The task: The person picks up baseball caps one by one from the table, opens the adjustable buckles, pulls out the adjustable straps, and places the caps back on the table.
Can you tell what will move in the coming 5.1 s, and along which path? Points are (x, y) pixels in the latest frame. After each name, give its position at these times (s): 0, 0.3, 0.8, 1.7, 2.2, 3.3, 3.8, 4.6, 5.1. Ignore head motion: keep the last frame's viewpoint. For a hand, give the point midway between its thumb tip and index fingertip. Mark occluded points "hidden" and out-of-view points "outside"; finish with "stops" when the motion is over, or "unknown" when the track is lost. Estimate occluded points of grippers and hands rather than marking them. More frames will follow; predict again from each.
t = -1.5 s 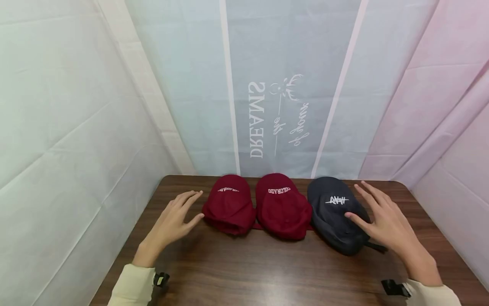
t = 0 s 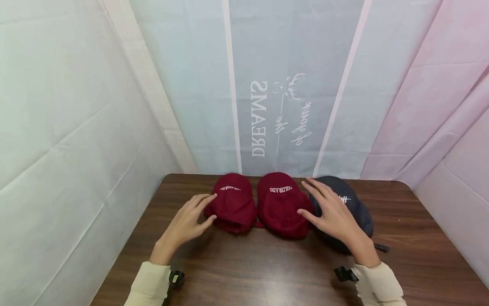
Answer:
red baseball cap with white lettering: (231, 203) (231, 203) (231, 203) (231, 203) (231, 203) (232, 204) (232, 206) (236, 208) (239, 210)
left hand: (218, 209) (220, 210) (224, 211) (226, 216) (226, 220) (226, 213) (226, 208) (229, 203) (229, 201)
right hand: (305, 199) (294, 201) (273, 203) (247, 215) (246, 225) (248, 218) (249, 213) (254, 203) (256, 201)

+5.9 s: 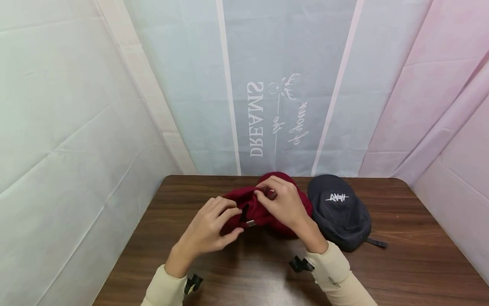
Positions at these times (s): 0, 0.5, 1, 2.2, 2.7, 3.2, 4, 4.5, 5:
red baseball cap with white lettering: (242, 207) (244, 204) (246, 202) (250, 231) (260, 236) (262, 238) (262, 240) (267, 241) (267, 242)
left hand: (244, 222) (240, 219) (240, 215) (243, 204) (251, 205) (251, 204) (261, 206) (271, 206) (274, 206)
right hand: (260, 193) (263, 189) (265, 191) (267, 202) (274, 203) stops

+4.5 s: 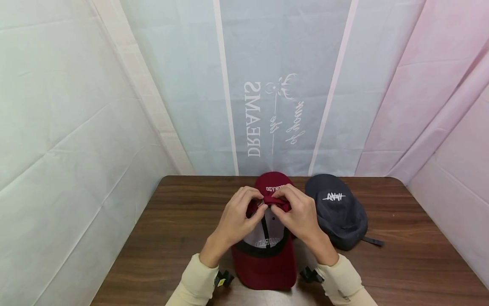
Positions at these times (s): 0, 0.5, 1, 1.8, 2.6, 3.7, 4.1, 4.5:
left hand: (269, 204) (272, 204) (269, 205) (266, 203) (265, 200) (259, 197) (262, 207) (260, 207)
right hand: (278, 201) (274, 202) (274, 202) (274, 203) (269, 205) (275, 209) stops

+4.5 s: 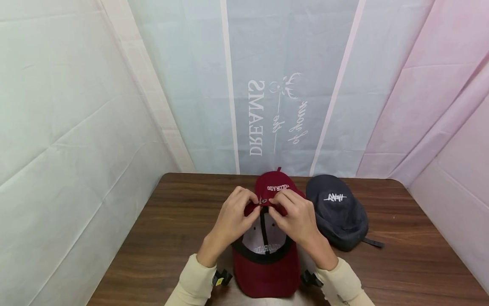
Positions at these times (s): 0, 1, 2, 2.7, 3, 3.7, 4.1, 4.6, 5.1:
red baseball cap with white lettering: (266, 246) (265, 245) (263, 248) (263, 249) (264, 249) (263, 250) (262, 252) (262, 256) (262, 259)

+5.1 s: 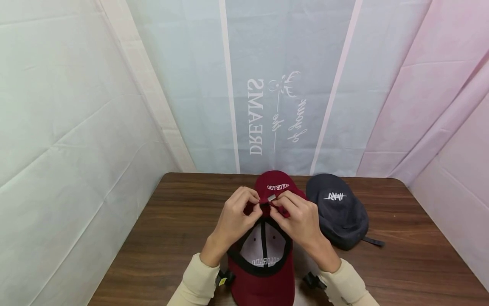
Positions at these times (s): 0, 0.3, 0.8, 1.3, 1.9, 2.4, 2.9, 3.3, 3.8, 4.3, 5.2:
red baseball cap with white lettering: (262, 254) (261, 253) (261, 252) (260, 251) (262, 252) (264, 252) (265, 250) (263, 250) (263, 251) (260, 249) (245, 231)
left hand: (260, 206) (259, 205) (255, 202) (246, 199) (253, 202) (264, 212) (267, 214) (265, 203) (268, 207) (260, 202) (233, 184)
right hand: (278, 206) (280, 206) (281, 203) (287, 201) (289, 199) (288, 198) (286, 197) (284, 196) (280, 202) (275, 204) (267, 210)

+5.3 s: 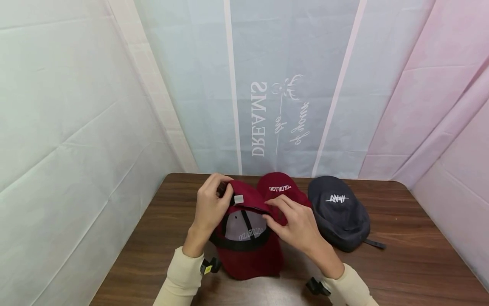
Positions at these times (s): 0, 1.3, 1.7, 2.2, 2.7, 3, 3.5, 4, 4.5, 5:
red baseball cap with white lettering: (246, 230) (238, 207) (237, 195) (232, 182) (229, 179) (226, 178) (226, 181) (229, 192) (229, 195) (228, 197)
left hand: (234, 184) (218, 178) (216, 178) (214, 177) (213, 180) (214, 182) (219, 187) (226, 199) (230, 210) (234, 219)
right hand: (269, 212) (270, 216) (270, 205) (263, 196) (259, 190) (257, 187) (256, 185) (256, 187) (257, 190) (255, 195)

